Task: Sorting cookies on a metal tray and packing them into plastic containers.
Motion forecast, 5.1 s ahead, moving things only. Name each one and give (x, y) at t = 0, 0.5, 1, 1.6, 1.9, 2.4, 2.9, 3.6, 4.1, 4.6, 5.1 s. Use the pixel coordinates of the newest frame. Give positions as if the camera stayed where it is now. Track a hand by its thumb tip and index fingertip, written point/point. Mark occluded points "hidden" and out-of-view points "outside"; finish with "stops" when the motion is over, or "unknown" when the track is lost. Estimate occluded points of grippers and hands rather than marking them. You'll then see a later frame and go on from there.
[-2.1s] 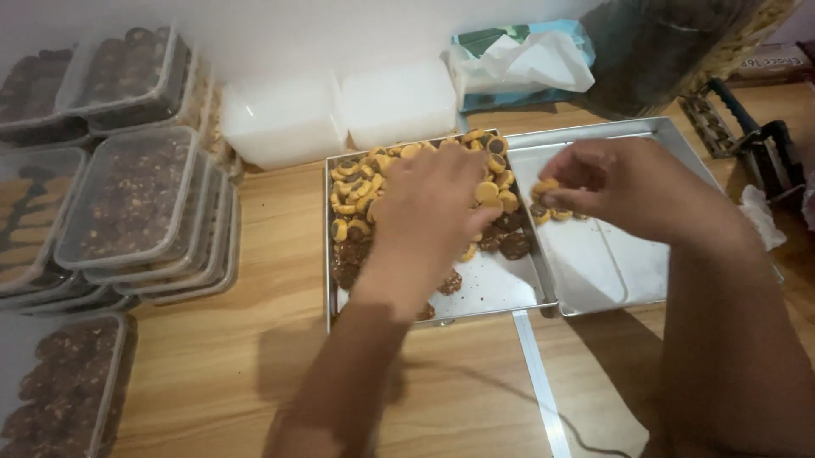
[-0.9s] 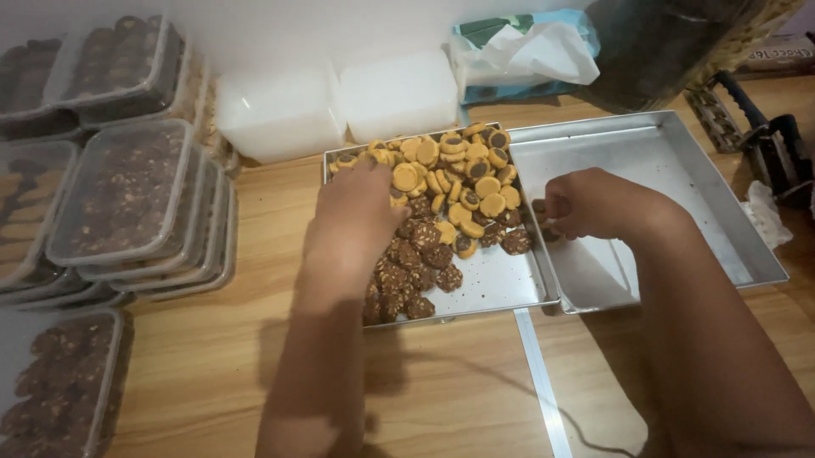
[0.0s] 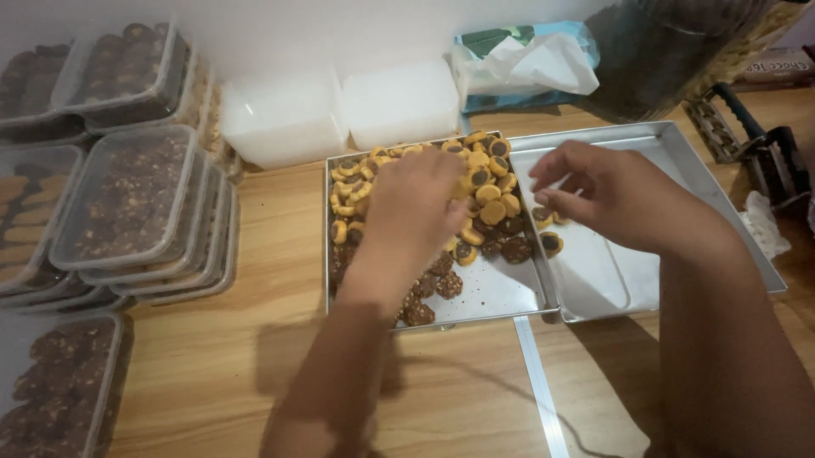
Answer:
yellow cookie with chocolate center: hidden (556, 208) (581, 236) (577, 239) (577, 242) (579, 242) (573, 240) (575, 233) stops
yellow cookie with chocolate center: hidden hidden hidden hidden hidden hidden hidden (532, 199) (607, 208) (602, 232) (599, 234)
left hand: (454, 197)/(462, 180) (545, 231)/(553, 197) (474, 241)/(473, 211) (474, 253)/(478, 221) (458, 253)/(473, 230) (456, 246)/(467, 243) (458, 252)/(467, 244) (523, 207)/(522, 195) (493, 248)/(466, 233) (442, 257)/(454, 258) (443, 254)/(456, 262)
right hand: (545, 200)/(537, 187) (567, 217)/(545, 200) (590, 229)/(576, 237) (590, 227)/(578, 234) (588, 229)/(583, 231) (569, 221)/(584, 234) (565, 219)/(573, 241) (558, 200)/(539, 200) (603, 211)/(616, 210) (606, 227)/(604, 229) (599, 212)/(622, 227)

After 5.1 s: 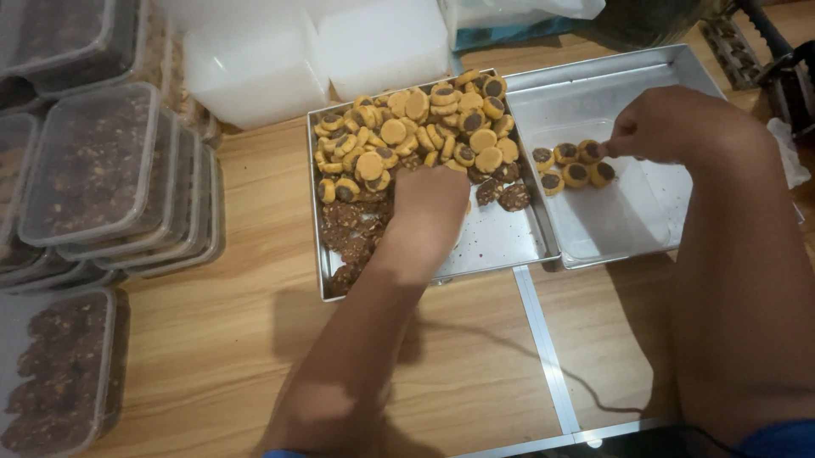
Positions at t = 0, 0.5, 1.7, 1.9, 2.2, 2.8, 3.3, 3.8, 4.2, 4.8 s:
yellow cookie with chocolate center: hidden (491, 185) (560, 204) (563, 208) stops
yellow cookie with chocolate center: hidden hidden hidden hidden hidden hidden (482, 173) (555, 193) (593, 178) (588, 201)
left hand: (437, 208)/(451, 215) (476, 199)/(480, 155) (375, 175)/(363, 166) (375, 176)/(365, 175) (374, 178)/(364, 169) (366, 179)/(360, 173) (479, 188)/(478, 178) (525, 195)/(503, 184) (440, 174)/(405, 162) (448, 205)/(423, 187)
right hand: (602, 151)/(628, 166) (561, 150)/(575, 164) (574, 194)/(556, 201) (567, 194)/(554, 202) (570, 185)/(569, 194) (561, 150)/(568, 181) (529, 176)/(487, 137) (571, 202)/(554, 195) (605, 167)/(605, 178) (606, 188)/(605, 201)

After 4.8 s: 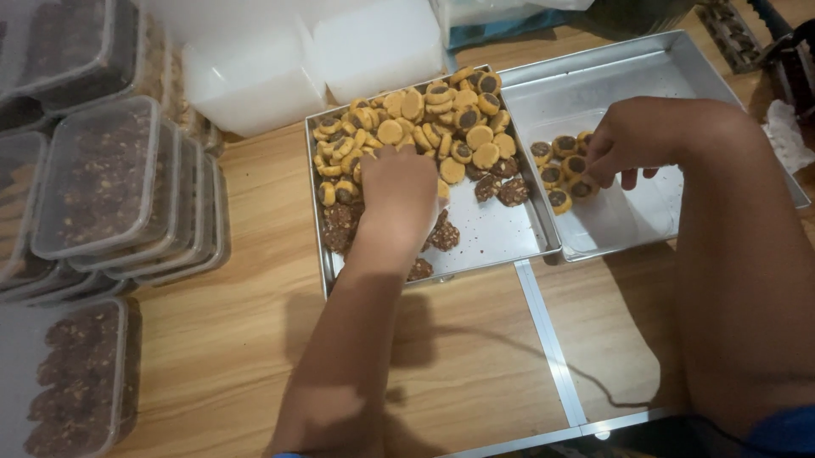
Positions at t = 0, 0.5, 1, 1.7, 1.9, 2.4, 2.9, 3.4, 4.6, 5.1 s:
yellow cookie with chocolate center: hidden hidden hidden (521, 152) (563, 164) (613, 174) (603, 188) stops
left hand: (445, 202)/(420, 186) (449, 199)/(424, 186) (447, 198)/(437, 185) (517, 167)/(527, 124) (503, 162)/(490, 113) (403, 185)/(370, 156) (366, 178)/(340, 160) (352, 172)/(325, 147) (356, 178)/(339, 162) (353, 169)/(336, 144)
right hand: (602, 179)/(602, 191) (598, 175)/(602, 193) (585, 139)/(592, 164) (536, 158)/(508, 144) (571, 157)/(562, 158) (612, 165)/(607, 174) (616, 170)/(616, 180) (613, 149)/(619, 176) (612, 124)/(642, 137) (615, 131)/(620, 141)

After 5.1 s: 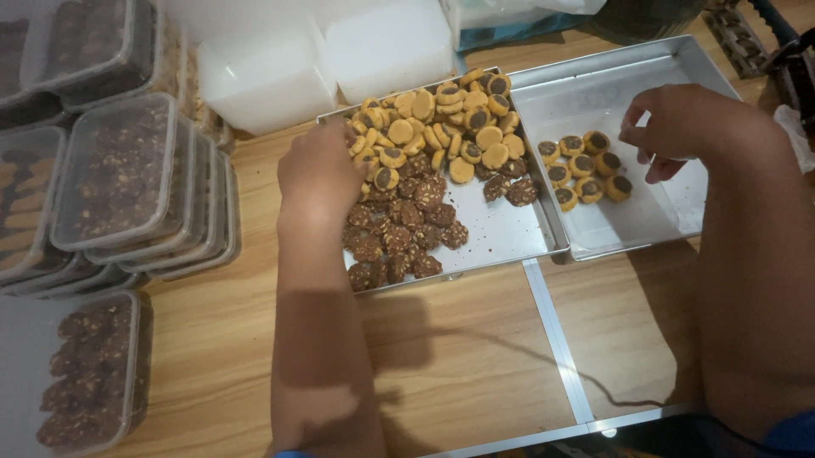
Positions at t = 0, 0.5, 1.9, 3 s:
yellow cookie with chocolate center: hidden hidden (552, 148) (574, 211)
left hand: (365, 167)/(349, 141) (360, 161)/(349, 149) (513, 171)/(520, 134) (428, 171)/(412, 158)
right hand: (624, 132)/(628, 143) (615, 113)/(618, 114) (567, 162)/(546, 150) (558, 165)/(584, 188)

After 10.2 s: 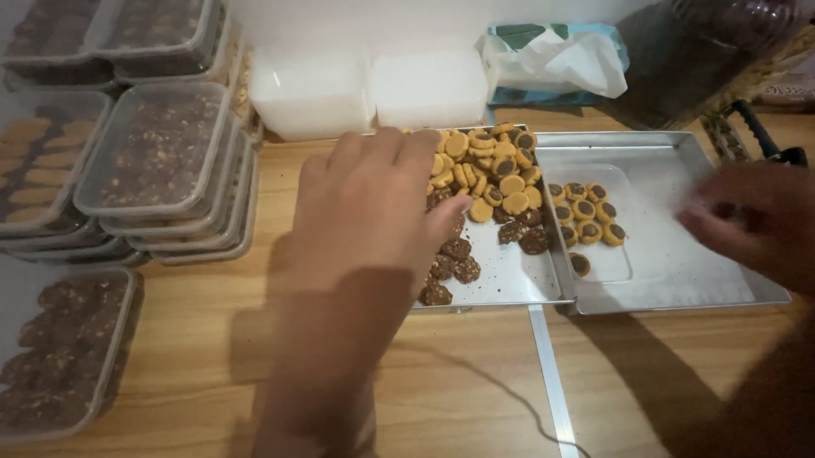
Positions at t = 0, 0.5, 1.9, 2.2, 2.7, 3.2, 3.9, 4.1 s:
yellow cookie with chocolate center: (516, 204) (512, 208) (605, 270) (606, 271) (607, 269) (603, 265) (613, 259) (613, 259)
yellow cookie with chocolate center: hidden hidden hidden hidden hidden (384, 191) (613, 215) (628, 227)
left hand: (469, 206)/(436, 153) (441, 195)/(418, 161) (379, 201)/(377, 184) (384, 203)/(378, 184) (385, 203)/(378, 185) (379, 193)/(375, 199) (601, 230)/(598, 206) (571, 237)/(554, 182)
right hand: (669, 206)/(636, 158) (536, 212)/(514, 206) (603, 250)/(608, 274) (590, 251)/(594, 277) (607, 235)/(617, 269) (599, 242)/(600, 274) (615, 234)/(610, 212) (634, 239)/(632, 236)

